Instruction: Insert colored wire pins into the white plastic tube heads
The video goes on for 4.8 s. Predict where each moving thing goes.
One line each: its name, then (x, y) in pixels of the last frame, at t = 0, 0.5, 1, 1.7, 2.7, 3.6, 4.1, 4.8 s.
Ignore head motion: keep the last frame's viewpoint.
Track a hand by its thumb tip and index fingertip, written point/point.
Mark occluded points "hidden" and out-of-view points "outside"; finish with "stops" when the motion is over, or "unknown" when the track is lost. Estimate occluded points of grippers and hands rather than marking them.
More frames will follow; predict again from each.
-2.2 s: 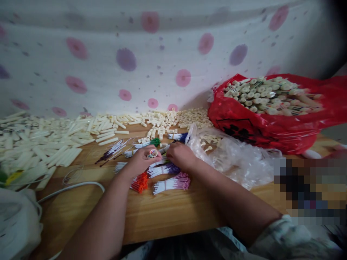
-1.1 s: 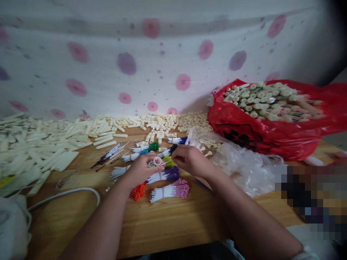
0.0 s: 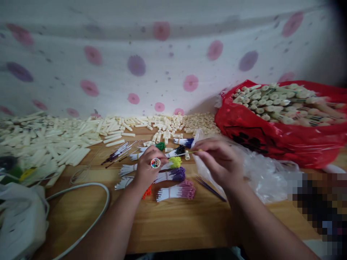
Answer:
white plastic tube with slotted head: (156, 163) (159, 165) (165, 163) (167, 165) (158, 156) (150, 162) (167, 157) (171, 153)
yellow-tipped wire pin: (183, 154) (175, 169) (178, 161) (172, 165) hidden hidden hidden hidden
left hand: (169, 158)/(168, 161) (168, 157)/(168, 165) (170, 163)/(170, 156) (167, 163)/(171, 154) (165, 158)/(162, 158) (164, 159)/(165, 145) (159, 160)/(170, 155) (161, 162)/(172, 158)
right hand: (195, 156)/(196, 155) (183, 180)/(176, 178) (185, 165)/(183, 166) (179, 166)/(176, 166) (205, 146)/(200, 142) (177, 149)/(174, 150) (179, 150)/(177, 150) (179, 150)/(178, 149)

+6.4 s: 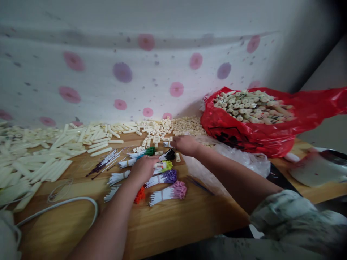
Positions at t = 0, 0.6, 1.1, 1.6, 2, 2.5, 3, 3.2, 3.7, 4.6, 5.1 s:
white plastic tube with slotted head: (158, 162) (155, 163) (153, 166) (152, 170) (155, 171) (156, 171) (158, 167) (159, 166) (151, 167) (147, 164) (151, 166)
black-tipped wire pin: hidden (167, 158) (165, 162) (174, 166) (167, 169) (159, 170) hidden hidden hidden hidden hidden
left hand: (151, 168)/(163, 163) (168, 165)/(167, 172) (165, 164)/(166, 168) (162, 163)/(163, 157) (164, 164)/(168, 158) (162, 165)/(165, 159) (156, 165)/(162, 155) (156, 163)/(159, 154) (160, 162)/(161, 163) (157, 160)/(158, 162) (160, 161)/(161, 163)
right hand: (176, 145)/(175, 146) (172, 158)/(166, 151) (169, 157)/(169, 158) (188, 179)/(180, 175) (171, 181)/(164, 181) (167, 172)/(159, 169) (168, 167)/(165, 169) (168, 167)/(163, 167) (194, 146)/(191, 146) (172, 160)/(169, 162) (171, 162)/(169, 165)

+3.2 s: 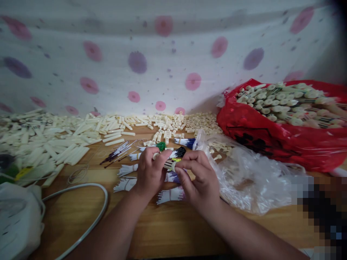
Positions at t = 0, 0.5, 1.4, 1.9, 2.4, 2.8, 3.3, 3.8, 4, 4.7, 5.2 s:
white plastic tube with slotted head: (169, 165) (161, 165) (156, 161) (161, 163) (163, 163) (164, 164) (166, 166) (162, 161) (159, 158) (166, 162) (163, 159)
blue-tipped wire pin: hidden hidden hidden hidden hidden hidden hidden hidden (180, 143) (175, 154) (174, 155)
left hand: (165, 160)/(170, 151) (171, 160)/(171, 161) (167, 157)/(168, 159) (171, 159)/(171, 161) (169, 160)/(170, 163) (168, 161)/(170, 164) (167, 163)/(170, 165) (166, 158)/(168, 161) (165, 156)/(166, 158) (174, 164)/(171, 167) (172, 161)/(169, 164)
right hand: (180, 169)/(174, 169) (213, 148)/(209, 147) (183, 159)/(180, 161) (181, 161)/(179, 164) (191, 142)/(189, 143) (188, 143)/(188, 144) (181, 146)/(181, 147) (188, 148)/(176, 148) (192, 150)/(179, 148) (182, 159)/(178, 157) (181, 158)/(173, 151)

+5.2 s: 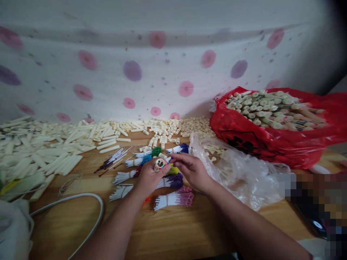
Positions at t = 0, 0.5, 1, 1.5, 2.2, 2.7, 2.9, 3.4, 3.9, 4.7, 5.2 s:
white plastic tube with slotted head: (160, 164) (160, 167) (159, 165) (162, 169) (166, 168) (170, 164) (169, 161) (160, 163) (160, 168) (163, 166) (166, 168)
blue-tipped wire pin: (170, 160) (172, 165) (193, 159) (180, 173) (172, 168) hidden hidden hidden hidden hidden hidden
left hand: (169, 165)/(166, 169) (173, 169)/(169, 175) (165, 165)/(168, 158) (168, 166)/(170, 164) (163, 166)/(169, 161) (169, 167)/(169, 159) (167, 164)/(167, 157) (168, 164)/(168, 158) (172, 170)/(169, 157) (174, 170)/(174, 163) (177, 172)/(174, 153)
right hand: (177, 163)/(170, 156) (175, 165)/(175, 164) (216, 159)/(216, 157) (189, 180)/(184, 180) (176, 170)/(173, 171) (179, 165)/(175, 167) (177, 165)/(172, 167) (190, 153)/(188, 153) (184, 164)/(181, 162) (189, 165)/(186, 165) (172, 173)/(169, 171)

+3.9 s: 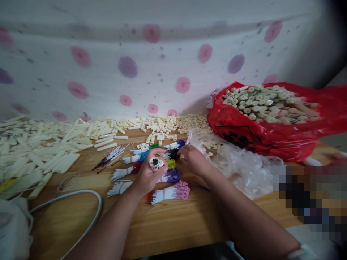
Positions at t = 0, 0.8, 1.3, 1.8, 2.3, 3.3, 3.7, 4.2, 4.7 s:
white plastic tube with slotted head: (156, 163) (159, 162) (162, 164) (162, 168) (163, 168) (171, 162) (170, 161) (167, 161) (263, 123)
white plastic end cap: hidden hidden hidden (175, 163) (169, 166) (179, 152) (177, 149) (173, 150) (302, 120)
left hand: (167, 165)/(164, 153) (170, 165)/(169, 159) (173, 167)/(170, 148) (165, 167)/(171, 157) (164, 168)/(172, 159) (177, 168)/(176, 165) (175, 167)/(177, 164) (171, 165)/(171, 169) (173, 169)/(176, 165)
right hand: (180, 160)/(177, 157) (185, 161)/(182, 161) (167, 168)/(164, 166) (184, 166)/(181, 165) (173, 172)/(169, 172) (182, 148)/(181, 150) (174, 157)/(178, 148) (181, 151)/(173, 145) (296, 123)/(298, 119)

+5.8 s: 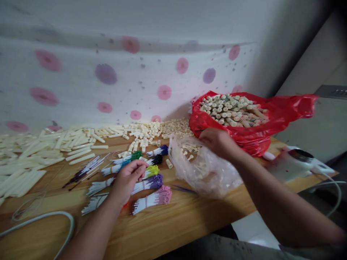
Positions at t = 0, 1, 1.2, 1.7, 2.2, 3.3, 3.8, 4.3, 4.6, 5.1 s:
small white plastic plug: hidden hidden hidden hidden (156, 164) (153, 169) stops
left hand: (146, 166)/(148, 167) (147, 166)/(148, 168) (148, 167)/(149, 168) (150, 171)/(148, 175) (147, 167)/(143, 169) (151, 171)/(151, 180) (152, 174)/(152, 183) stops
right hand: (208, 140)/(204, 141) (190, 158)/(189, 159) (192, 152)/(190, 155) (154, 174)/(151, 173) (159, 163)/(160, 162) (157, 168)/(156, 169) (158, 168)/(162, 176) stops

